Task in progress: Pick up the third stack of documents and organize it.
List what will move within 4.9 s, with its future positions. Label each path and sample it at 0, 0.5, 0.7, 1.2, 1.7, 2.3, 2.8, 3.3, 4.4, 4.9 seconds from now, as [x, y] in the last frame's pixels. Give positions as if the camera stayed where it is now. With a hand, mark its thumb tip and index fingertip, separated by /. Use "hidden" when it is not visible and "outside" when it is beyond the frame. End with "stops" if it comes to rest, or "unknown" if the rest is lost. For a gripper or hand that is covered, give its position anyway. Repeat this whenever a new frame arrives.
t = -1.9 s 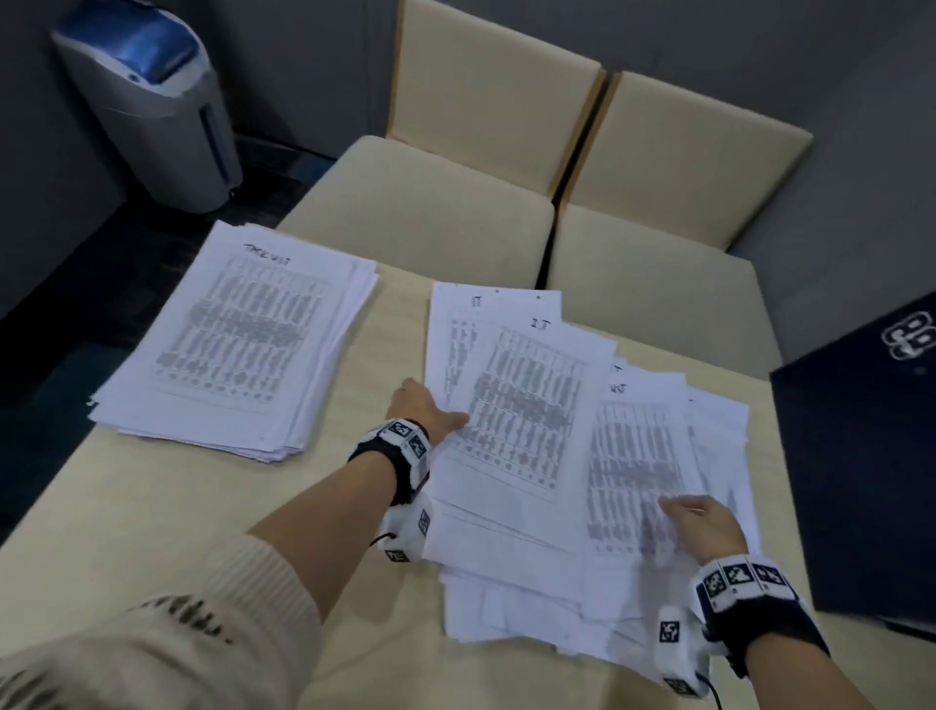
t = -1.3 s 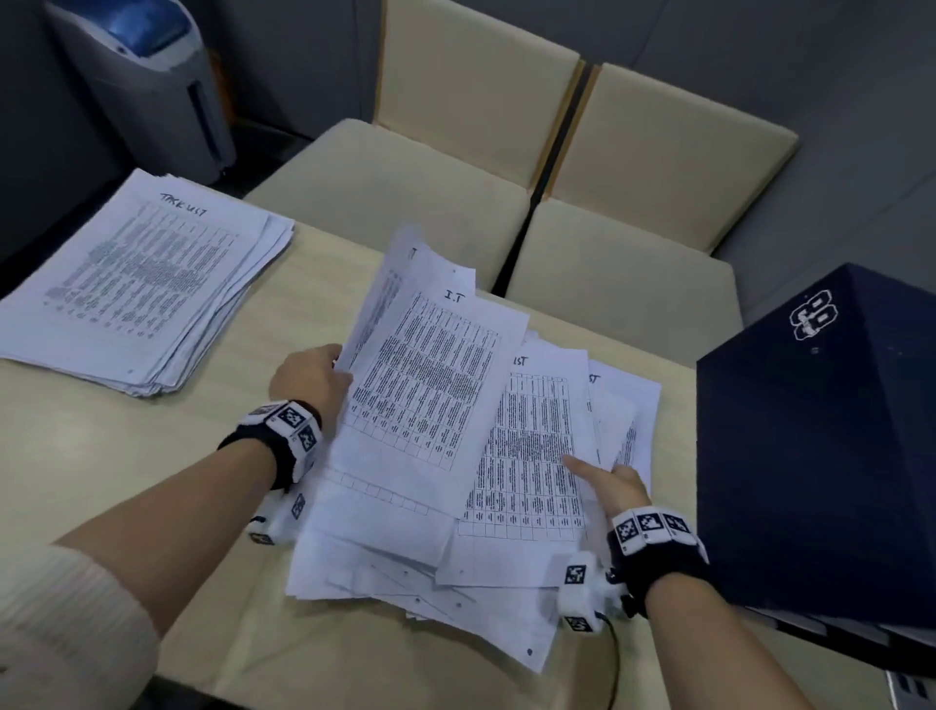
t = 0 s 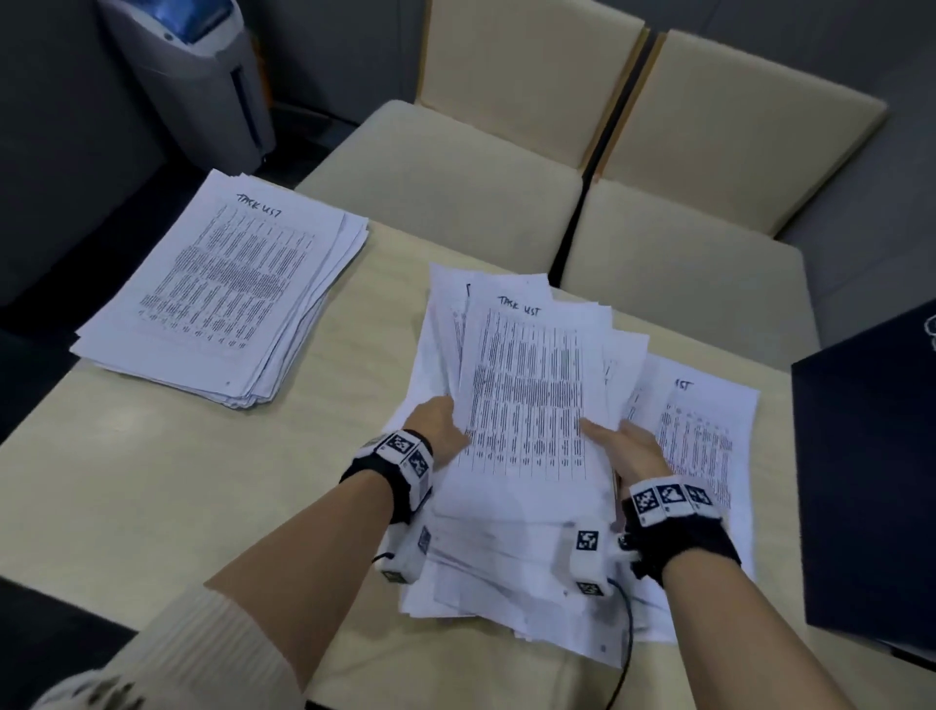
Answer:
paper stack headed TASKLIST: [524, 417] [569, 480] [554, 480] [502, 447] [547, 463] [580, 461] [572, 474] [586, 438] [570, 449] [570, 449]
left hand: [471, 432]/[453, 426] [464, 428]/[429, 403] [452, 415]/[415, 410] [459, 449]/[442, 412] [478, 440]/[444, 417] [433, 399]/[405, 402] [456, 402]/[421, 382] [538, 432]/[537, 423] [472, 446]/[466, 432] [474, 383]/[440, 402]
right hand: [572, 421]/[588, 420] [627, 522]/[632, 516] [609, 490]/[619, 498] [554, 442]/[571, 462] [605, 478]/[616, 490] [658, 501]/[665, 491] [651, 491]/[646, 485] [611, 451]/[627, 452] [795, 488]/[788, 488] [670, 441]/[662, 439]

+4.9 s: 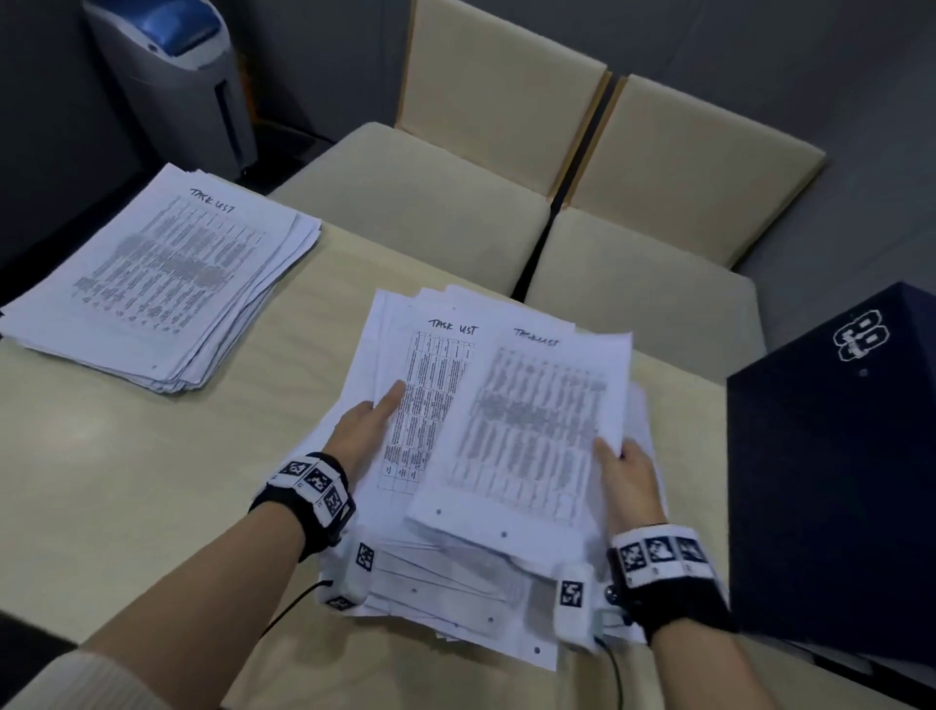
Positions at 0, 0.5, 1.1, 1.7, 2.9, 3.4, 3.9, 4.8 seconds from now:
paper stack headed TASKLIST: [505, 447] [494, 402] [476, 432] [526, 447] [475, 491] [479, 476] [587, 282] [527, 369]
left hand: [403, 371]/[379, 396] [408, 373]/[383, 395] [436, 427]/[431, 370] [473, 427]/[450, 412] [419, 414]/[389, 426] [438, 435]/[418, 424] [476, 331]/[488, 278] [483, 314]/[463, 274]
right hand: [599, 439]/[593, 438] [580, 358]/[567, 343] [527, 432]/[542, 438] [575, 470]/[567, 467] [522, 454]/[554, 462] [532, 460]/[541, 457] [627, 351]/[640, 322] [576, 418]/[581, 396]

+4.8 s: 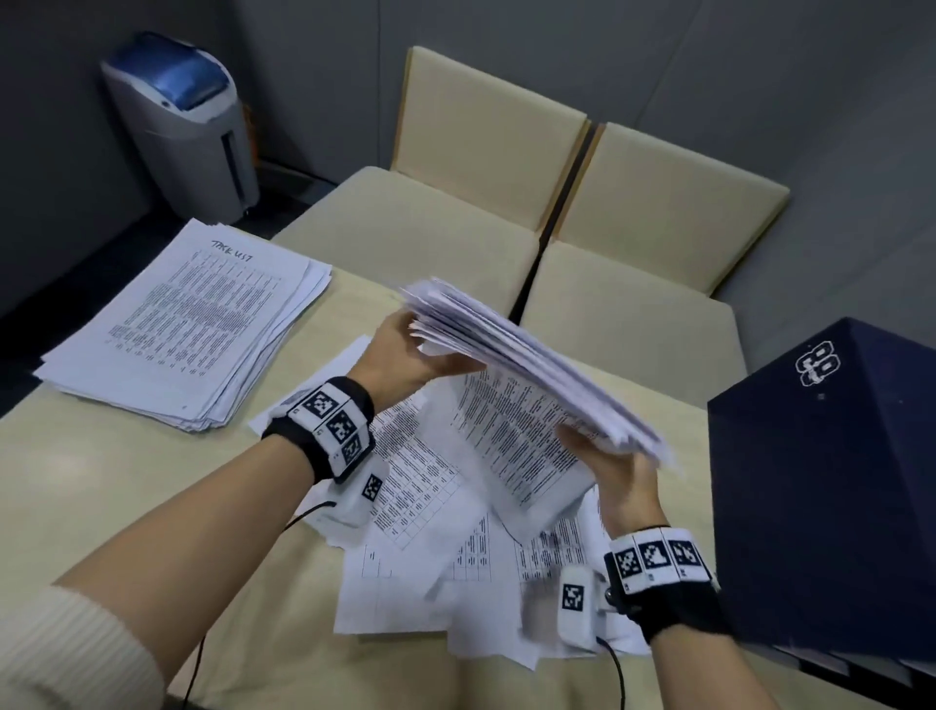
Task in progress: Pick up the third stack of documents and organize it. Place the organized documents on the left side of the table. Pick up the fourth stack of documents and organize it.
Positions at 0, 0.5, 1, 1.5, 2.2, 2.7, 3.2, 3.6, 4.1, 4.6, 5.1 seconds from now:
paper stack headed TASKLIST: [524, 403] [593, 328] [557, 315] [273, 288] [215, 328] [206, 327] stops
paper stack headed ADMIN and IT: [453, 534] [453, 534] [453, 534] [453, 534] [453, 534] [329, 389] [415, 460] [430, 491] [495, 507] [499, 498] [493, 476]
left hand: [485, 359]/[466, 323] [531, 303]/[502, 271] [466, 343]/[435, 327] [167, 291]/[173, 293] [80, 319]/[80, 344] [287, 433]/[228, 448] [363, 437]/[328, 435] [392, 460]/[354, 457] [369, 460]/[349, 461] [375, 465]/[365, 450] [435, 448]/[403, 455]
right hand: [568, 445]/[572, 425] [592, 365]/[618, 380] [580, 343]/[588, 348] [322, 299]/[331, 287] [272, 325]/[282, 337] [419, 423]/[453, 430] [500, 479]/[527, 476] [469, 484]/[474, 481] [580, 509]/[615, 504] [594, 481]/[600, 484] [577, 461]/[585, 455]

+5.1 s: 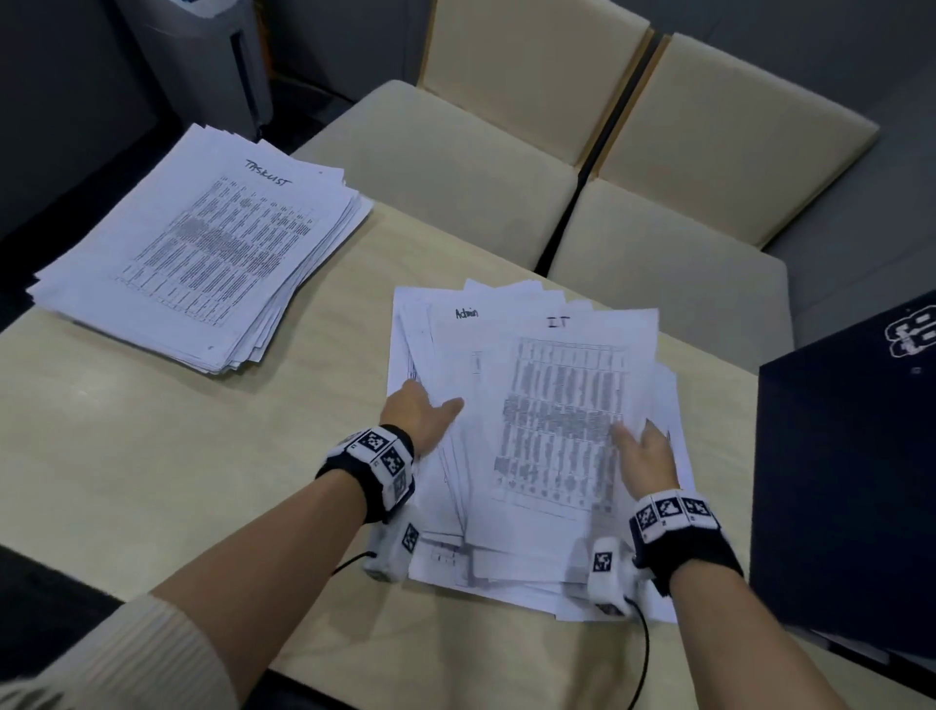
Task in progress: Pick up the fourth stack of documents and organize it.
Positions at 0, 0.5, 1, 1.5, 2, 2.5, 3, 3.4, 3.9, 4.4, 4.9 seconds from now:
paper stack headed ADMIN and IT: [534, 439] [526, 435] [538, 452] [505, 437] [505, 441] [515, 432] [615, 354] [490, 433] [495, 435] [485, 417] [554, 291]
left hand: [459, 397]/[423, 401] [488, 400]/[472, 382] [436, 373]/[414, 360] [456, 397]/[445, 392] [444, 407]/[421, 418] [452, 432]/[436, 420] [455, 433]/[434, 430] [410, 419]/[411, 423] [459, 413]/[426, 416] [489, 405]/[450, 410] [543, 340]/[525, 320]
right hand: [614, 421]/[621, 415] [571, 432]/[578, 430] [607, 458]/[615, 457] [546, 435]/[549, 420] [663, 476]/[694, 483] [678, 453]/[675, 460] [814, 400]/[813, 388] [583, 464]/[604, 470] [579, 432]/[598, 449] [578, 437]/[587, 419] [634, 395]/[669, 383]

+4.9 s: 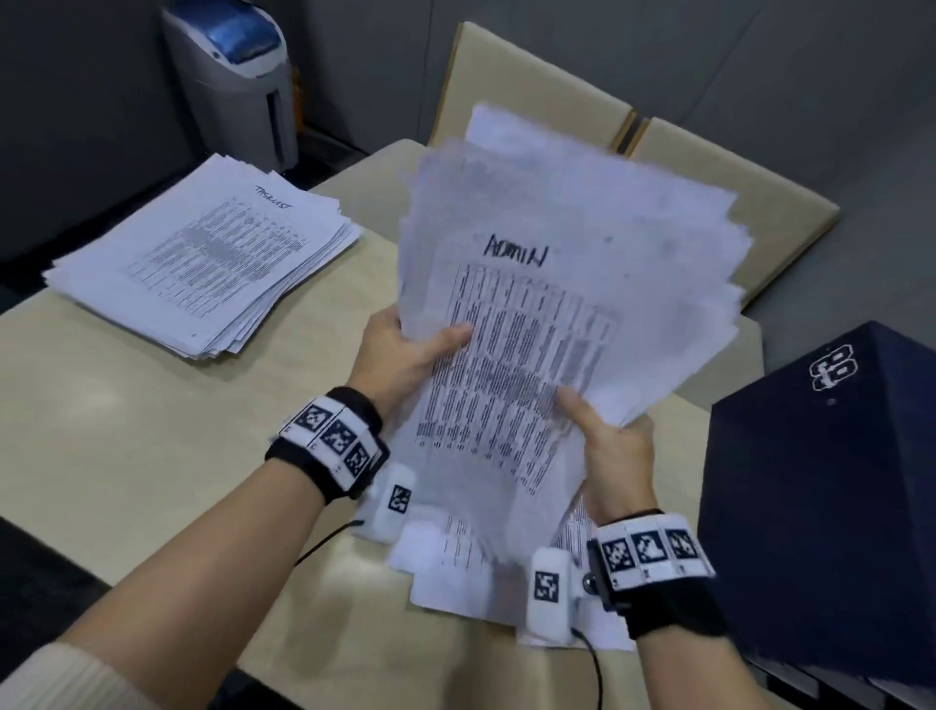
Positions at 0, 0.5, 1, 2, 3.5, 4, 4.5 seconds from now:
paper stack headed ADMIN and IT: [534, 329] [526, 351] [520, 345] [475, 227] [533, 384] [549, 387] [536, 425]
left hand: [472, 329]/[461, 314] [445, 334]/[429, 309] [460, 345]/[444, 311] [401, 228]/[402, 223] [388, 317]/[410, 323] [406, 327]/[414, 320] [429, 352]/[434, 344]
right hand: [555, 389]/[590, 383] [556, 423]/[576, 428] [545, 408]/[579, 391] [613, 369]/[650, 354] [613, 441]/[630, 401] [606, 440]/[620, 418] [641, 455]/[629, 418]

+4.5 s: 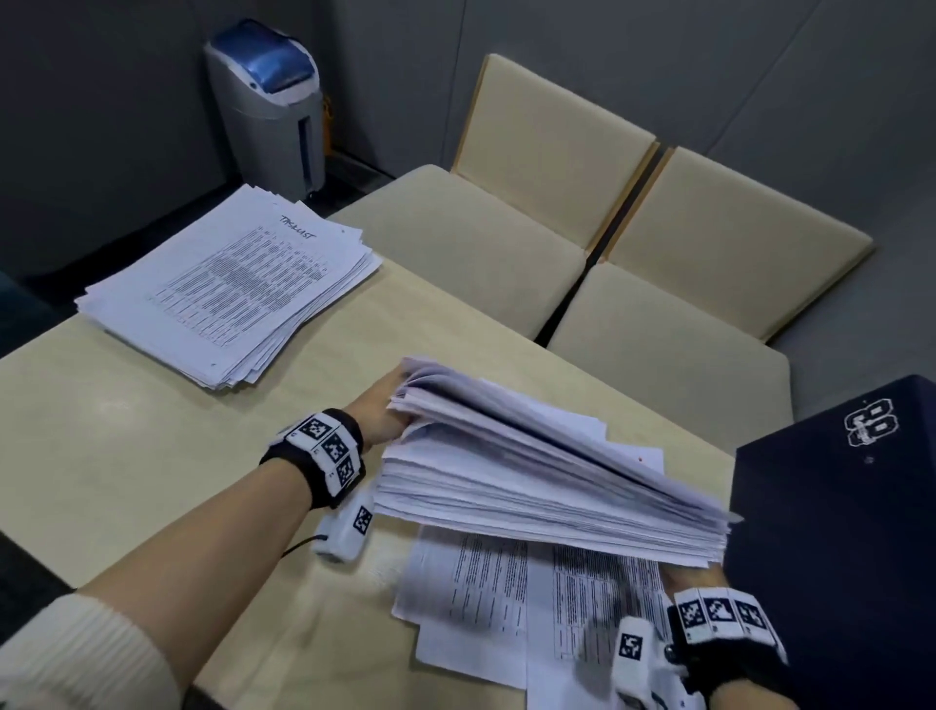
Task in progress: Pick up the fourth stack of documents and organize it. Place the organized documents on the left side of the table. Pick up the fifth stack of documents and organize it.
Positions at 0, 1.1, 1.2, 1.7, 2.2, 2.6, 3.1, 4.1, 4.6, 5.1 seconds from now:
paper stack headed ADMIN and IT: [548, 471] [586, 394] [576, 393] [560, 333] [514, 395] [445, 345] [298, 281] [241, 279] stops
thin stack of printed sheets: [534, 593] [534, 593] [534, 593] [534, 593] [534, 593] [534, 593] [534, 593] [534, 593] [526, 530] [546, 551]
left hand: [441, 393]/[446, 384] [459, 380]/[459, 355] [464, 365]/[453, 331] [444, 317]/[433, 305] [437, 362]/[432, 345] [407, 259]/[394, 250] [215, 124]/[187, 69] [306, 311]/[307, 296] [446, 466]/[437, 465] [491, 503]/[458, 479]
right hand: [659, 507]/[647, 466] [672, 479]/[683, 444] [672, 466]/[683, 431] [648, 419]/[665, 398] [569, 453]/[590, 430] [555, 350]/[606, 303] [329, 274]/[332, 285] [470, 461]/[466, 462] [635, 578]/[685, 592] [575, 527]/[599, 542]

